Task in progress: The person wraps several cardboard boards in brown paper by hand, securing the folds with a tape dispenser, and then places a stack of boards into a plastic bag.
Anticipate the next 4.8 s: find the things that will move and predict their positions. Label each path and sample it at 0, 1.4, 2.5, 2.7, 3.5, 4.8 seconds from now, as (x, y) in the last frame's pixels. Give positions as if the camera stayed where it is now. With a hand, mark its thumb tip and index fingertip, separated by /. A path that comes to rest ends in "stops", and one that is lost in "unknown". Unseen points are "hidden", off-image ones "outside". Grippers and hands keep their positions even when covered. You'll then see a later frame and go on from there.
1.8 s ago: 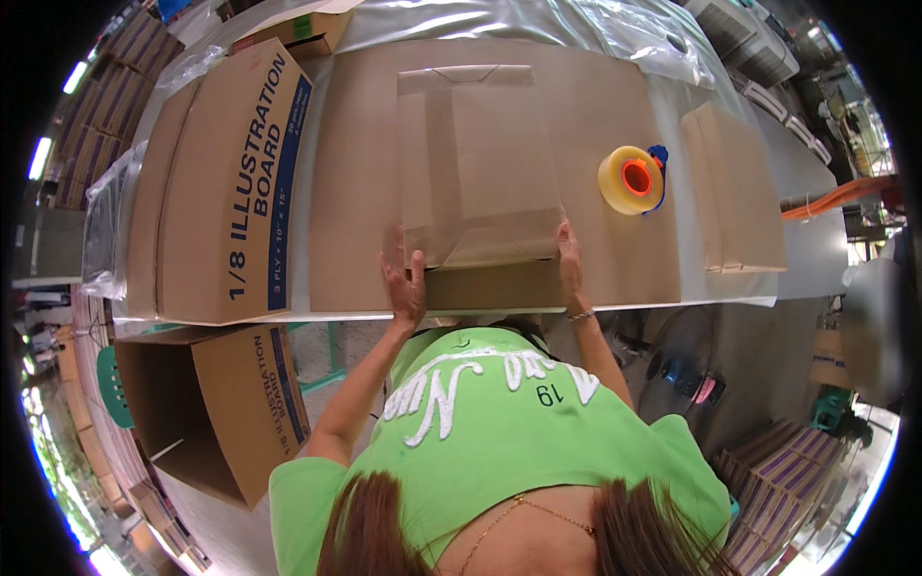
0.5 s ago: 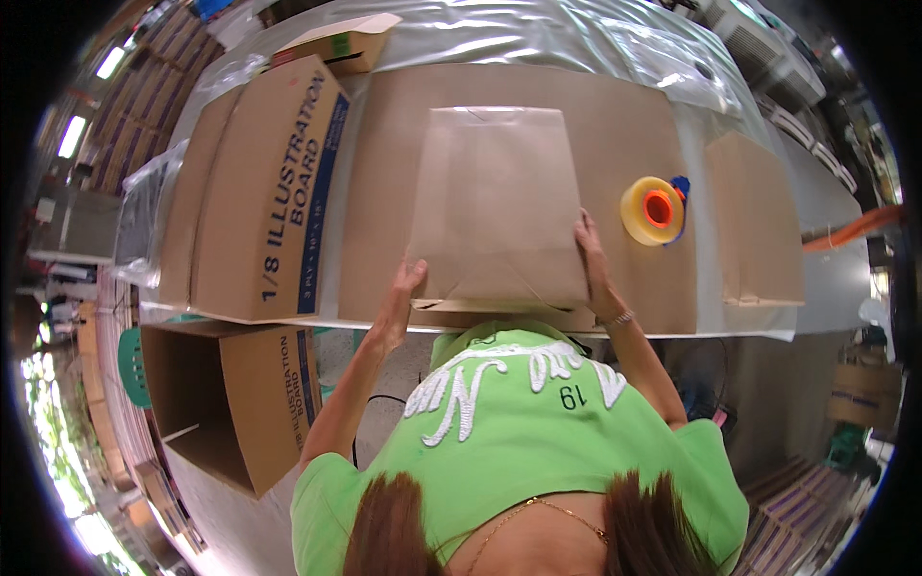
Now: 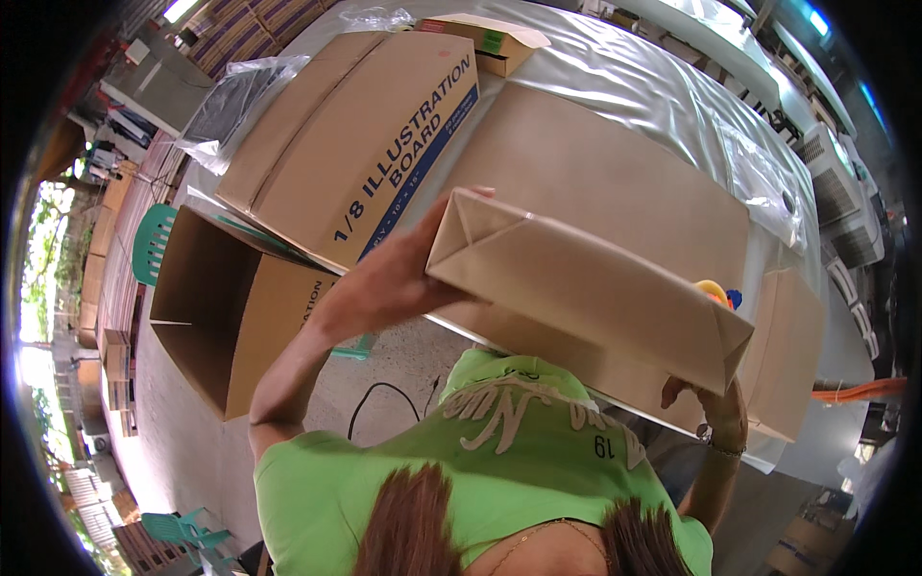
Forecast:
brown paper-wrapped package: (591, 288) (676, 344) (799, 370) (793, 369) (798, 362) (802, 363)
left hand: (492, 311)/(494, 195) (597, 338)/(597, 321) (807, 349)/(786, 319) (806, 339)/(784, 293) (797, 368)/(786, 328) (751, 389)/(747, 376)
right hand: (705, 345)/(681, 326) (700, 442)/(701, 411) (833, 372)/(822, 373) (825, 380)/(822, 377) (811, 433)/(800, 428) (800, 378)/(808, 371)

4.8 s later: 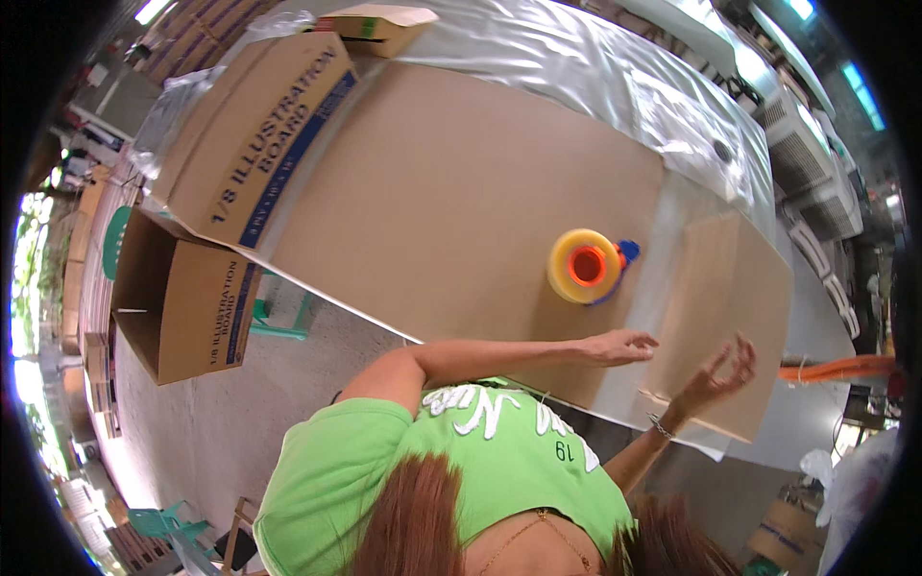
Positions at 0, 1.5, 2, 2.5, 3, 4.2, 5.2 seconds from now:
tape dispenser with yellowish roll: (586, 265) (642, 283) (637, 299) (619, 306) stops
left hand: (652, 356)/(655, 342) (404, 346)/(411, 325) (404, 334)/(412, 318) (220, 419)/(242, 385) (124, 439)/(126, 434) (147, 164)/(161, 170) (138, 173)/(152, 173)
right hand: (726, 343)/(738, 334) (646, 293)/(671, 292) (646, 302)/(670, 298) (600, 264)/(609, 251) (340, 144)/(349, 136) (202, 81)/(228, 77) (171, 104)/(200, 85)

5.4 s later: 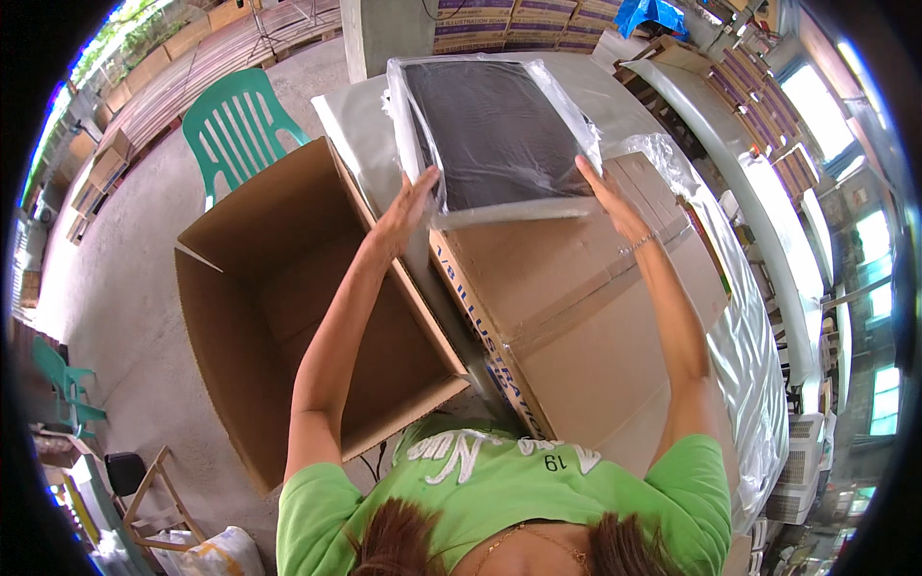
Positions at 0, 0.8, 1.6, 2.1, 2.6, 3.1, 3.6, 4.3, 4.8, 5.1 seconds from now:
stack of black boards in plastic: (493, 137) (564, 300) (595, 370) (605, 419) (610, 499) (689, 514) (702, 524) (743, 566) stops
left hand: (437, 166)/(426, 166) (489, 368)/(447, 325) (533, 334)/(500, 291) (569, 398)/(529, 349) (591, 485)/(551, 430) (678, 506)/(666, 467) (669, 521)/(676, 491) (752, 532)/(761, 494) (731, 529)/(743, 488) (722, 527)/(736, 478)
right hand: (582, 159)/(595, 154) (658, 371)/(659, 352) (701, 372)/(683, 361) (682, 394)/(675, 379) (653, 483)/(641, 461) (696, 519)/(696, 504) (669, 546)/(680, 536) (750, 574)/(762, 548) (748, 571)/(759, 549) outside/(758, 550)

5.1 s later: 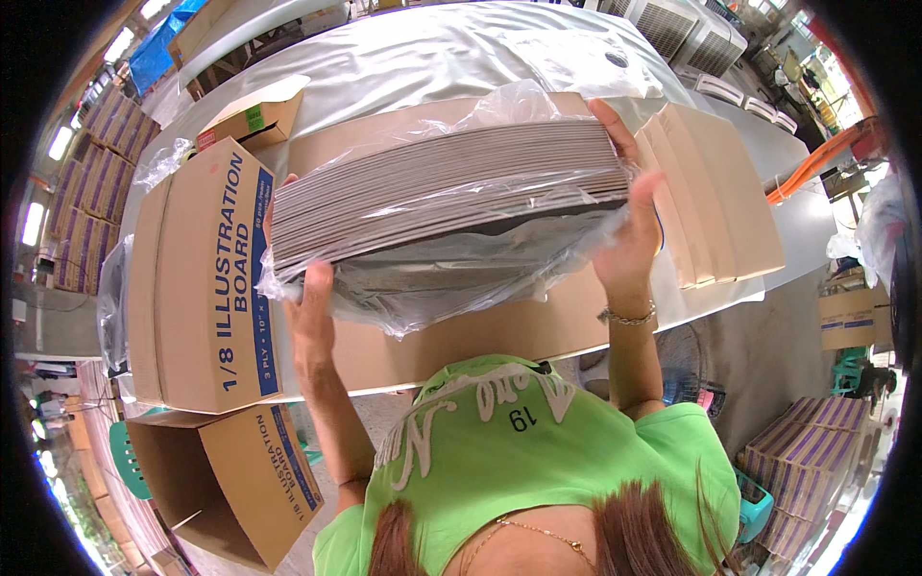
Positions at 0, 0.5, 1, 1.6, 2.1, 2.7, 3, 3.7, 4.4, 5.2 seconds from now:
stack of black boards in plastic: (454, 213) (454, 230) (457, 227) (461, 229) (474, 214) (466, 228) (475, 234) (471, 231) (464, 211) (450, 221)
left hand: (326, 264)/(286, 208) (349, 305)/(333, 267) (397, 294)/(365, 261) (323, 282)/(305, 252) (259, 245)/(267, 240) (166, 190)/(226, 154) (368, 227)/(396, 191) (718, 112)/(690, 101) (287, 313)/(300, 216) (416, 306)/(358, 225)
right hand: (669, 164)/(599, 108) (641, 191)/(577, 159) (643, 191)/(600, 160) (638, 213)/(608, 187) (627, 214)/(601, 190) (617, 223)/(596, 201) (614, 223)/(597, 201) (601, 223)/(590, 203) (590, 219)/(586, 201) (508, 232)/(513, 212)

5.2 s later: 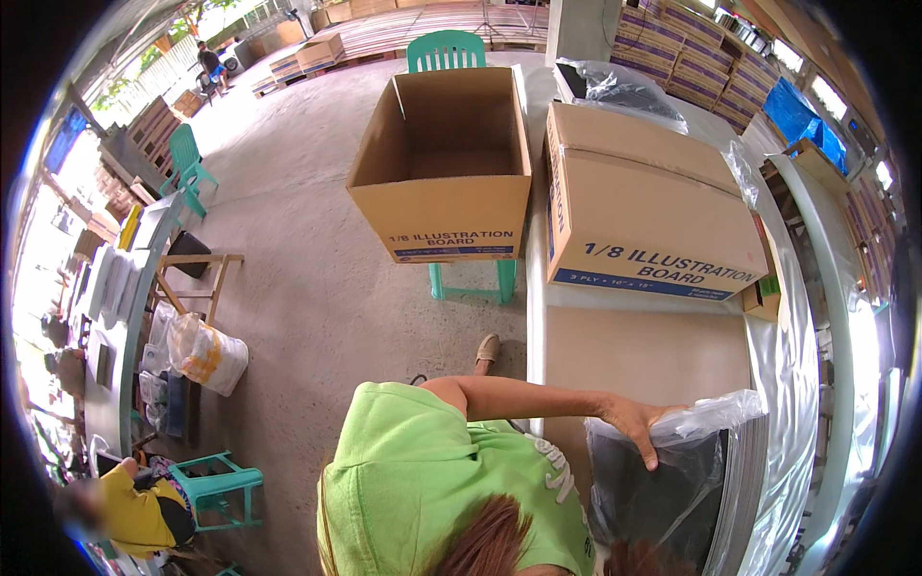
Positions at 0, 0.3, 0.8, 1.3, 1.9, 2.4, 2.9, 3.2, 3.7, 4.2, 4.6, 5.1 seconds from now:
stack of black boards in plastic: (677, 487) (670, 493) (670, 483) (699, 525) (676, 497) (628, 470) (687, 471) (667, 481) (648, 477) stops
left hand: (648, 475)/(701, 420) (657, 476)/(708, 421) (633, 407)/(637, 399) (693, 409)/(720, 366) (661, 373)/(682, 357) (603, 397)/(613, 385) (637, 410)/(644, 397) (685, 446)/(683, 420) (686, 434)/(655, 419) (682, 422)/(666, 419) (663, 420)/(651, 413) (661, 420)/(650, 423)
right hand: (646, 522)/(656, 524) (641, 523)/(650, 526) (612, 546)/(627, 551) outside (603, 574)/outside (581, 532)/(601, 541) (655, 534)/(658, 537) (685, 530)/(671, 523) (684, 522)/(658, 521) (676, 520)/(654, 517) (654, 544)/(644, 528) (655, 528)/(638, 517)

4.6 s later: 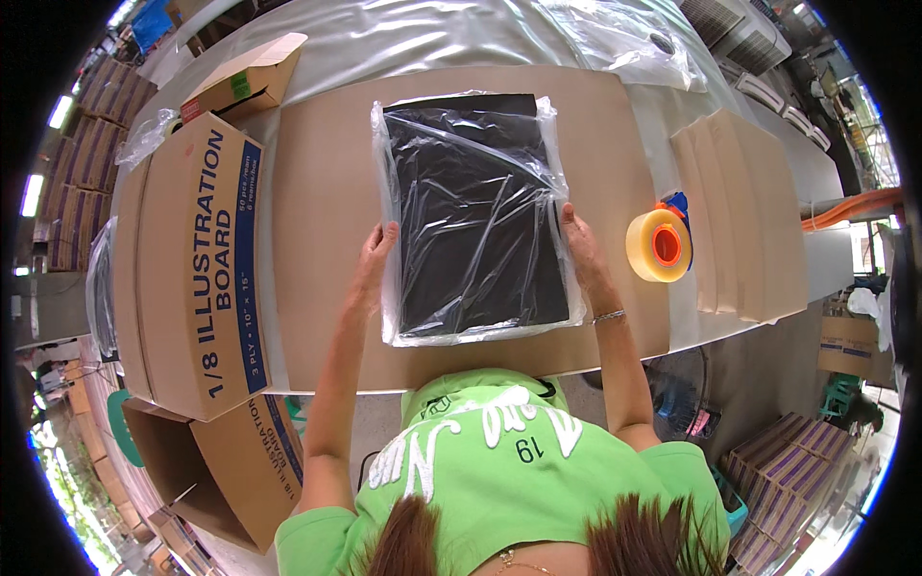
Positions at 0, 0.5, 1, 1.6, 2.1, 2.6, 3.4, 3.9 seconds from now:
left hand: (389, 224)/(392, 223) (395, 218)/(406, 221) (402, 332)/(392, 295) (420, 323)/(406, 305) (425, 325)/(400, 296) (426, 319)/(401, 294) (424, 313)/(397, 288) (418, 311)/(390, 285)
right hand: (567, 204)/(547, 206) (546, 197)/(533, 211) (569, 309)/(570, 282) (545, 315)/(555, 286) (543, 312)/(565, 280) (542, 305)/(565, 282) (540, 300)/(562, 280) (548, 303)/(569, 284)

